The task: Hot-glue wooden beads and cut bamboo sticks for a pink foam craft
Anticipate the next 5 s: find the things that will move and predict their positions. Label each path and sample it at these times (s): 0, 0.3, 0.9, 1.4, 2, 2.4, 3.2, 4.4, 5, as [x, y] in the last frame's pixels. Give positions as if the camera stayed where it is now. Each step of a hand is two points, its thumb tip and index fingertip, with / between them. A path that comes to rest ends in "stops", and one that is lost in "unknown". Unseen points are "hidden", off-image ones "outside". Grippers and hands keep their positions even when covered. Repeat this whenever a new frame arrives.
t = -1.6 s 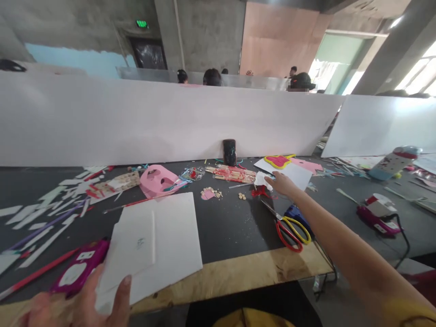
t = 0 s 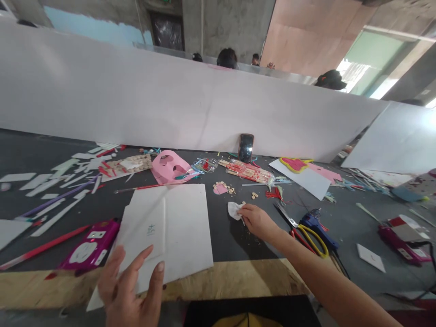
crumpled white tissue: [236, 211] [236, 212] [252, 237] [247, 247] [255, 239] [259, 246] [263, 256] outside [276, 262]
left hand: [161, 261]/[154, 251] [163, 258]/[157, 248] [155, 268]/[150, 258] [175, 269]/[170, 258] [214, 259]/[218, 245] [248, 251]/[259, 247] [239, 254]/[244, 239] [251, 262]/[253, 252] [241, 268]/[243, 260]
right hand: [240, 215]/[237, 212] [247, 213]/[237, 210] [262, 228]/[246, 232] [257, 239]/[244, 249] [269, 245]/[257, 242] [264, 249]/[253, 250] [269, 253]/[260, 252] outside [286, 264]/[275, 259]

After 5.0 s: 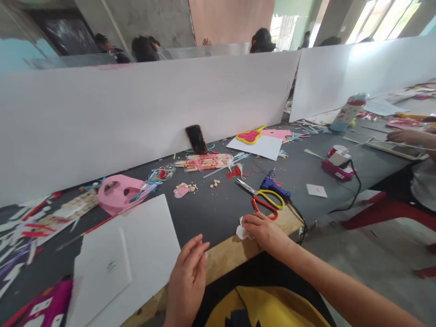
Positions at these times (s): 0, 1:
crumpled white tissue: [243, 230] [323, 189]
left hand: [204, 254]/[209, 244] [208, 239]/[205, 252]
right hand: [251, 227]/[242, 228] [339, 191]/[331, 189]

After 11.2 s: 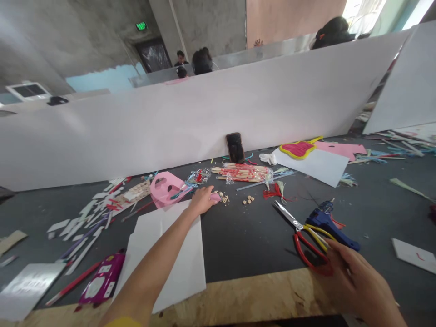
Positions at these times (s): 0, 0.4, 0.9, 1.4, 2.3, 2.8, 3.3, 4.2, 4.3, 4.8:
small pink foam heart: [215, 197] [213, 193] [212, 191] [204, 182] [237, 241] [243, 236] stops
small wooden bead: hidden hidden hidden hidden hidden [244, 201] [237, 228] stops
small wooden bead: hidden hidden hidden hidden hidden hidden [238, 200] [238, 200] [239, 200] [236, 222]
left hand: [215, 199]/[213, 189] [213, 194]/[212, 187] [215, 191]/[215, 186] [210, 179]/[209, 175] [236, 254]/[239, 243] [247, 264]/[243, 243] [244, 265]/[241, 248] [244, 265]/[242, 244] stops

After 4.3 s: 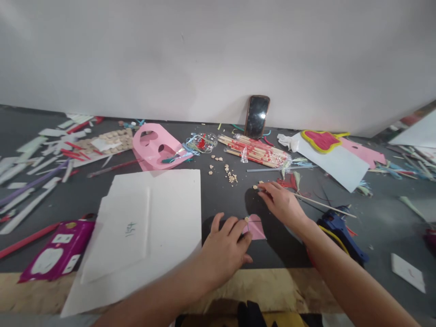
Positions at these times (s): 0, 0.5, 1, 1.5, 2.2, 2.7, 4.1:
small wooden bead: [255, 187] [251, 214] [249, 216] [252, 212] stops
small wooden bead: [261, 183] [261, 183] [261, 183] [262, 184] [255, 214] stops
right hand: [262, 192]/[257, 188] [256, 212]/[252, 211] [253, 216]/[248, 216] [267, 191]/[262, 186] [259, 215]/[254, 213] [259, 215]/[253, 209] [262, 217]/[257, 215]

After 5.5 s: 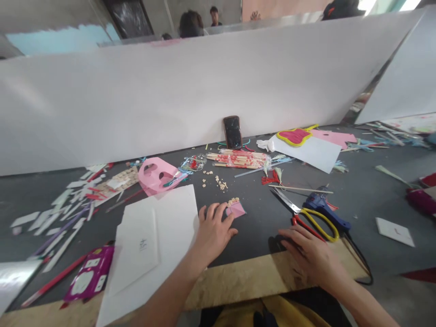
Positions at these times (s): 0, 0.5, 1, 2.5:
small pink foam heart: [236, 210] [239, 210] [246, 211] [243, 211]
bamboo stick: [301, 189] [301, 189] [301, 189] [266, 249]
left hand: [234, 228]/[234, 216] [235, 229]/[236, 215] [238, 218]/[235, 222] [286, 243]/[294, 246]
right hand: [286, 240]/[278, 234] [294, 247]/[284, 240] [329, 236]/[317, 230] [317, 223]/[314, 215]

